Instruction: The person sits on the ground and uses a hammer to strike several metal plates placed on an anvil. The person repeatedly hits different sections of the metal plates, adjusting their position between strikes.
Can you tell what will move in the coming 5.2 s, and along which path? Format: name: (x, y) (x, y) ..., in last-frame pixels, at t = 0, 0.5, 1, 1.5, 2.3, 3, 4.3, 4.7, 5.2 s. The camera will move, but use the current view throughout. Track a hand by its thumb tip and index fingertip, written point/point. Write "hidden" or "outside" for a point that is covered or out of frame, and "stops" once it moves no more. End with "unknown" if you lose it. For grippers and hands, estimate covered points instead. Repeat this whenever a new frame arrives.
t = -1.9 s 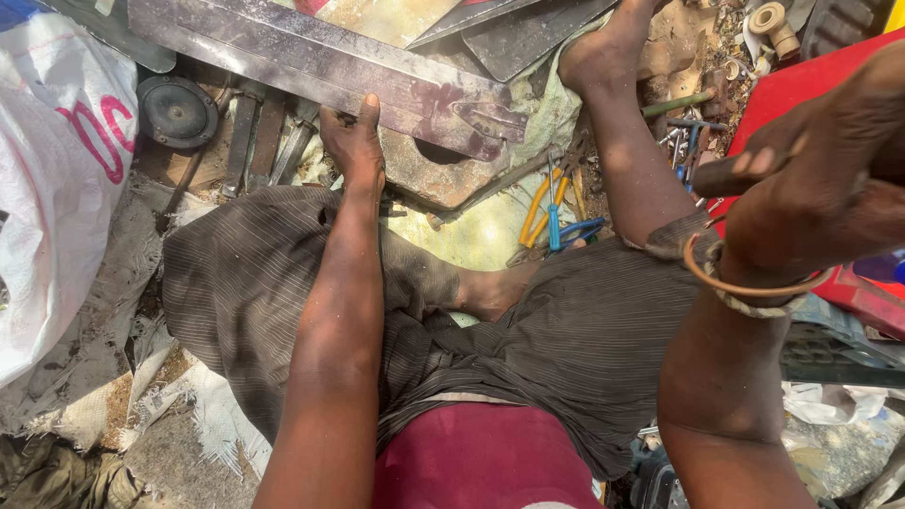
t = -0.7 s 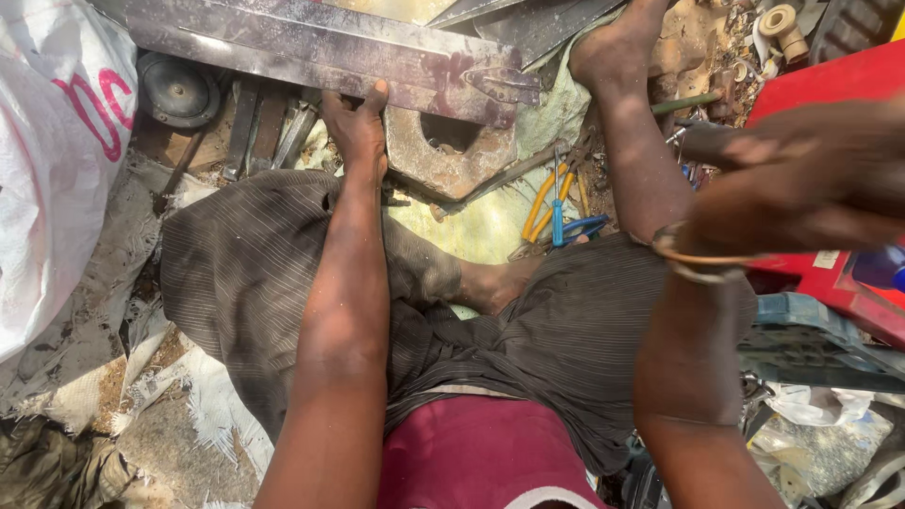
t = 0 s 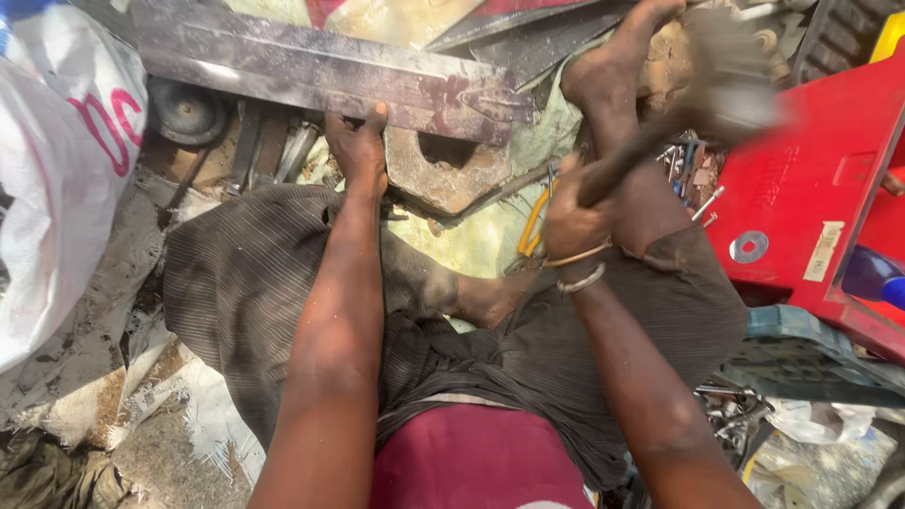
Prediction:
steel hammer: (676, 124) (849, 172) (836, 128) (536, 197) (824, 95) (553, 139) (507, 281) (499, 285) (499, 285)
long maroon metal fan blade: (332, 73) (324, 72) (315, 64) (313, 52) (367, 75) (363, 91) (372, 84) (344, 73) (379, 38)
steel chisel: (297, 153) (297, 153) (297, 153) (297, 153) (297, 153) (297, 153) hidden hidden (241, 91)
small metal blade bracket: (498, 106) (492, 100) (488, 95) (492, 84) (530, 97) (521, 129) (523, 116) (519, 115) (511, 123)
left hand: (385, 104)/(347, 86) (378, 101)/(345, 86) (374, 101)/(339, 88) (358, 102)/(334, 107) (369, 110)/(336, 99) (370, 104)/(340, 93) (233, 75)/(222, 85) (254, 140)/(245, 139) (255, 118)/(224, 109)
right hand: (548, 186)/(564, 185) (732, 108)/(738, 122) (679, 166)/(679, 187) (515, 266)/(526, 269) (708, 127)/(713, 137) (521, 197)/(537, 177) (488, 313)/(493, 301) (518, 220)/(547, 173) (533, 106)/(525, 89)

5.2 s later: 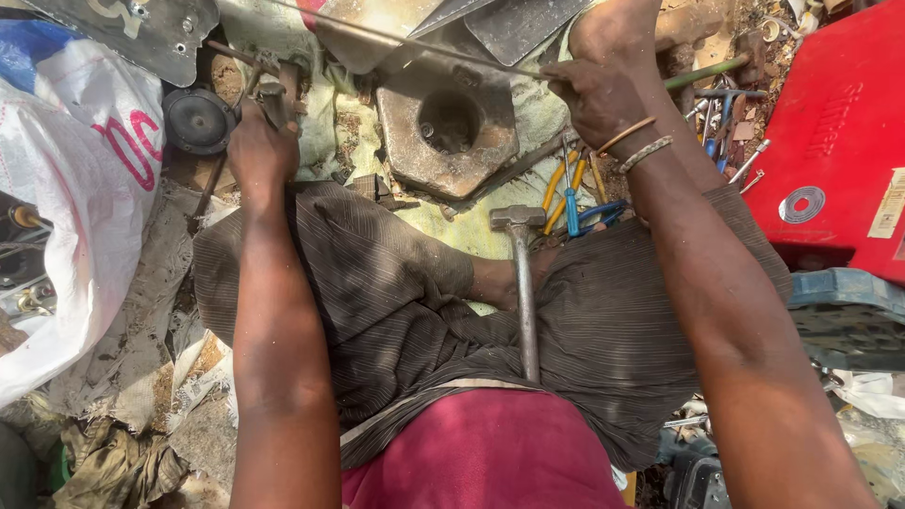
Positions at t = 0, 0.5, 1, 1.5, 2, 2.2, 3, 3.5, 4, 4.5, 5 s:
steel hammer: (522, 276) (522, 276) (522, 276) (522, 276) (522, 276) (533, 265) (535, 263) (535, 263) (549, 237) outside outside
long maroon metal fan blade: (396, 40) (375, 54) (336, 25) outside outside stops
steel chisel: (271, 102) (188, 86) outside outside outside (474, 5) outside outside (494, 9) (502, 20) (501, 10)
small metal blade bracket: (527, 105) (519, 114) (517, 89) (515, 54) outside stops
left hand: (291, 127)/(264, 122) (183, 69)/(214, 87) (370, 14)/(375, 44) (380, 6)/(391, 24) (455, 19)/(446, 15) (494, 20)/(475, 12) (486, 14)/outside (487, 15)/outside (500, 26)/(497, 17) (509, 49)/(505, 22) (506, 41)/(501, 24)
right hand: (549, 87)/(540, 70) (517, 152)/(520, 94) (465, 124)/(468, 61) (459, 114)/(463, 53) (499, 159)/(532, 113) (508, 279)/(541, 229) (510, 266)/(533, 242) (520, 253)/(519, 248) (534, 232)/(533, 228) (548, 53)/outside (609, 16)/outside

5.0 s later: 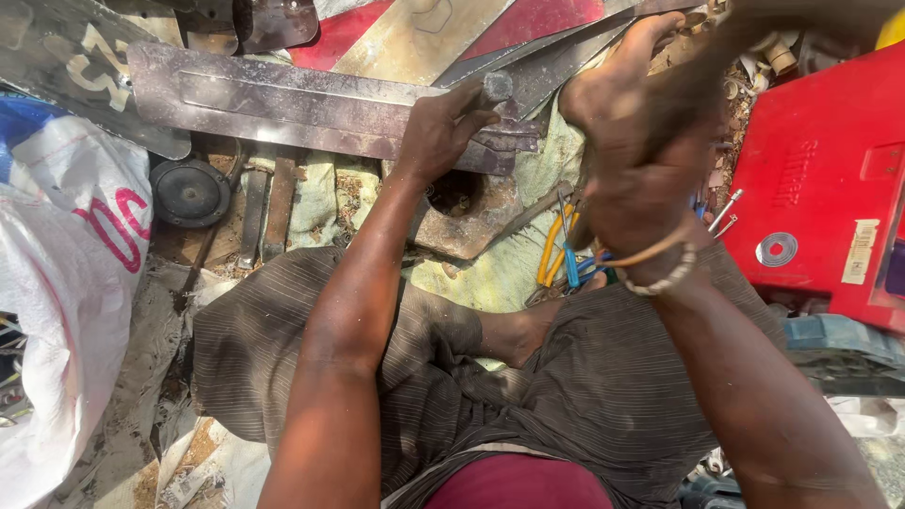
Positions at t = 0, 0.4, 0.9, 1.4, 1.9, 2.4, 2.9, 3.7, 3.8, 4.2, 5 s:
steel hammer: (714, 64) (827, 186) (843, 212) (562, 312) (576, 278) (574, 115) (558, 154) (541, 334) stops
long maroon metal fan blade: (328, 112) (328, 112) (328, 112) (328, 112) (328, 112) (328, 112) (328, 112) (368, 141) (359, 134) (333, 87) (336, 24)
steel chisel: (489, 96) (490, 115) (490, 114) (450, 98) (478, 105) (489, 100) (461, 105) (436, 105) (425, 93) (295, 132) (328, 108)
small metal blade bracket: (512, 136) (512, 136) (512, 136) (512, 136) (512, 136) hidden hidden (520, 150) (513, 143) (510, 160) (484, 141)
left hand: (493, 120)/(487, 102) (491, 131)/(490, 118) (502, 129)/(489, 122) (461, 93)/(461, 86) (495, 132)/(472, 111) (497, 130)/(485, 124) (485, 123)/(481, 106) (458, 97)/(432, 90) (453, 88)/(429, 98) (330, 113)/(316, 124) (371, 104)/(351, 111)
right hand: (606, 121)/(659, 60) (707, 133)/(738, 107) (793, 107)/(800, 116) (535, 324)/(549, 324) (550, 310)/(560, 316) (564, 206)/(586, 203) (534, 206)/(555, 197) (539, 155)/(564, 142) (535, 134)/(547, 121) (531, 154)/(530, 150) (494, 165)/(508, 149)

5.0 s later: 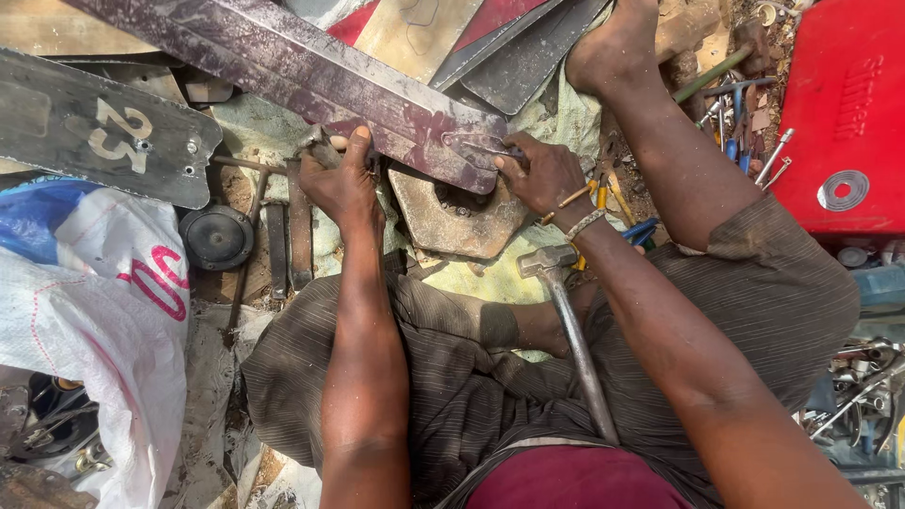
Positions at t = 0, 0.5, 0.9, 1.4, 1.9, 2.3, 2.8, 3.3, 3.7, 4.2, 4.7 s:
steel hammer: (570, 325) (570, 325) (570, 325) (588, 284) (528, 151) (523, 176) (523, 172) (526, 172) (523, 176) (521, 177) (799, 96)
long maroon metal fan blade: (311, 73) (270, 127) (275, 120) (280, 138) (275, 142) (275, 150) (270, 151) (315, 124) (336, 102) (342, 109) (342, 109)
steel chisel: (322, 150) (339, 185) (342, 173) (343, 183) (348, 188) (347, 192) (438, 117) (466, 109) (466, 110) (469, 111) (485, 121)
small metal blade bracket: (481, 148) (465, 161) (474, 152) (472, 165) (473, 160) (467, 169) hidden hidden hidden hidden hidden
left hand: (363, 137)/(345, 148) (372, 161)/(333, 164) (377, 162)/(321, 165) (375, 165)/(326, 167) (382, 167)/(353, 169) (374, 174)/(336, 170) (464, 123)/(459, 114) (472, 128)/(475, 115) (475, 130)/(473, 110) (478, 131)/(477, 113) (490, 141)/(487, 126)
right hand: (495, 171)/(507, 151) (487, 179)/(490, 144) (496, 195)/(515, 143) (574, 313)/(583, 276) (531, 208)/(547, 213) (529, 220)/(557, 216) (528, 221)/(554, 217) (530, 222)/(554, 219) (529, 226)/(553, 222) (528, 228)/(553, 229) (692, 209)/(680, 205)

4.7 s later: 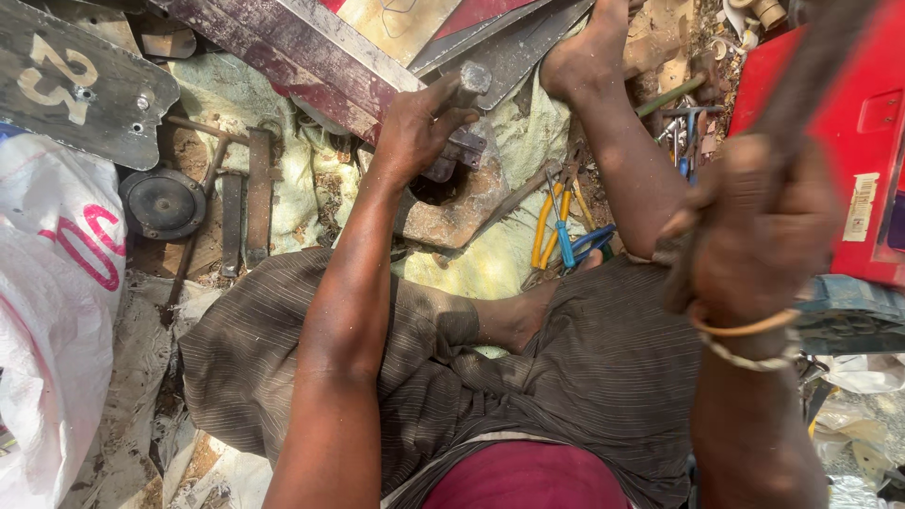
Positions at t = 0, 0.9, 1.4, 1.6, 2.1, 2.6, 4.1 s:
steel hammer: (799, 85) (618, 91) (529, 306) stops
long maroon metal fan blade: (311, 59) (311, 59) (311, 59) (311, 59) (311, 59) (311, 59) (324, 43)
steel chisel: (467, 92) (470, 90) (407, 76) (398, 74) (457, 107) (495, 131) (354, 76)
small metal blade bracket: hidden hidden (454, 145) (454, 145) hidden hidden (451, 102)
left hand: (471, 113)/(469, 98) (472, 116)/(468, 95) (395, 61)/(400, 58) (396, 57)/(401, 51) (463, 104)/(468, 89) (519, 141)/(503, 122) (357, 62)/(356, 53)
right hand: (674, 196)/(659, 193) (554, 149)/(570, 152) (527, 308)/(523, 330) (525, 297)/(554, 268) (492, 184)/(490, 172) (557, 246)/(556, 241) (464, 123)/(476, 97)

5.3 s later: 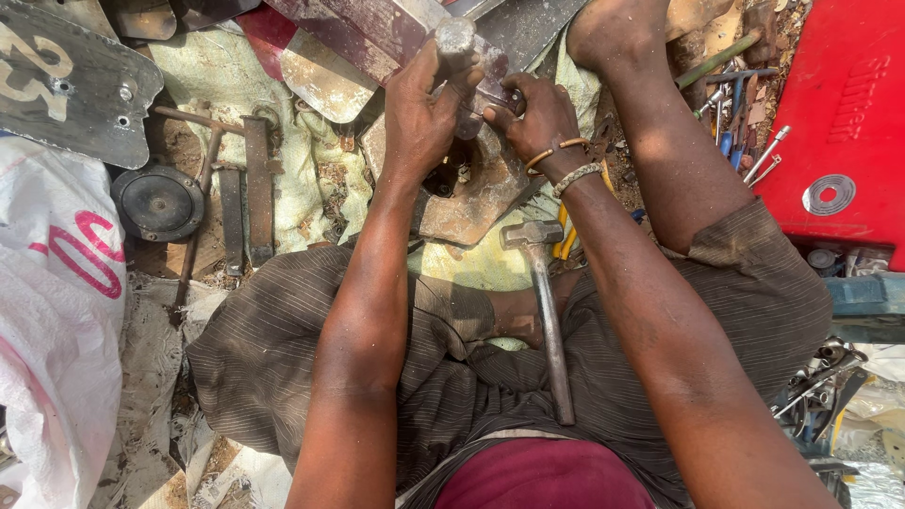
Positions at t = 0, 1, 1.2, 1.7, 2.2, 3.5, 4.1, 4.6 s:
steel hammer: (546, 300) outside (623, 83) (649, 100) (585, 110) (544, 341) stops
long maroon metal fan blade: (382, 25) (353, 33) (353, 33) (353, 33) (353, 33) (319, 12) (341, 133) (328, 264)
steel chisel: (457, 59) (493, 94) (497, 96) (516, 108) (512, 85) (289, 191) (289, 191) hidden
small metal blade bracket: (495, 96) hidden hidden hidden hidden (475, 103) (496, 180) (569, 204)
left hand: (478, 74)/(469, 58) (492, 100)/(498, 77) (492, 109)/(500, 82) (504, 118)/(508, 83) (504, 107)/(503, 87) (347, 50)/(311, 62) (421, 100)/(388, 73) (418, 189)/(411, 160)
right hand: (481, 118)/(510, 90) (823, 76)/(821, 62) (600, 145)/(617, 139) (629, 180)/(670, 153) (632, 162)/(643, 165) (517, 122)/(532, 99) (517, 212)/(530, 190) (638, 198)/(597, 204)

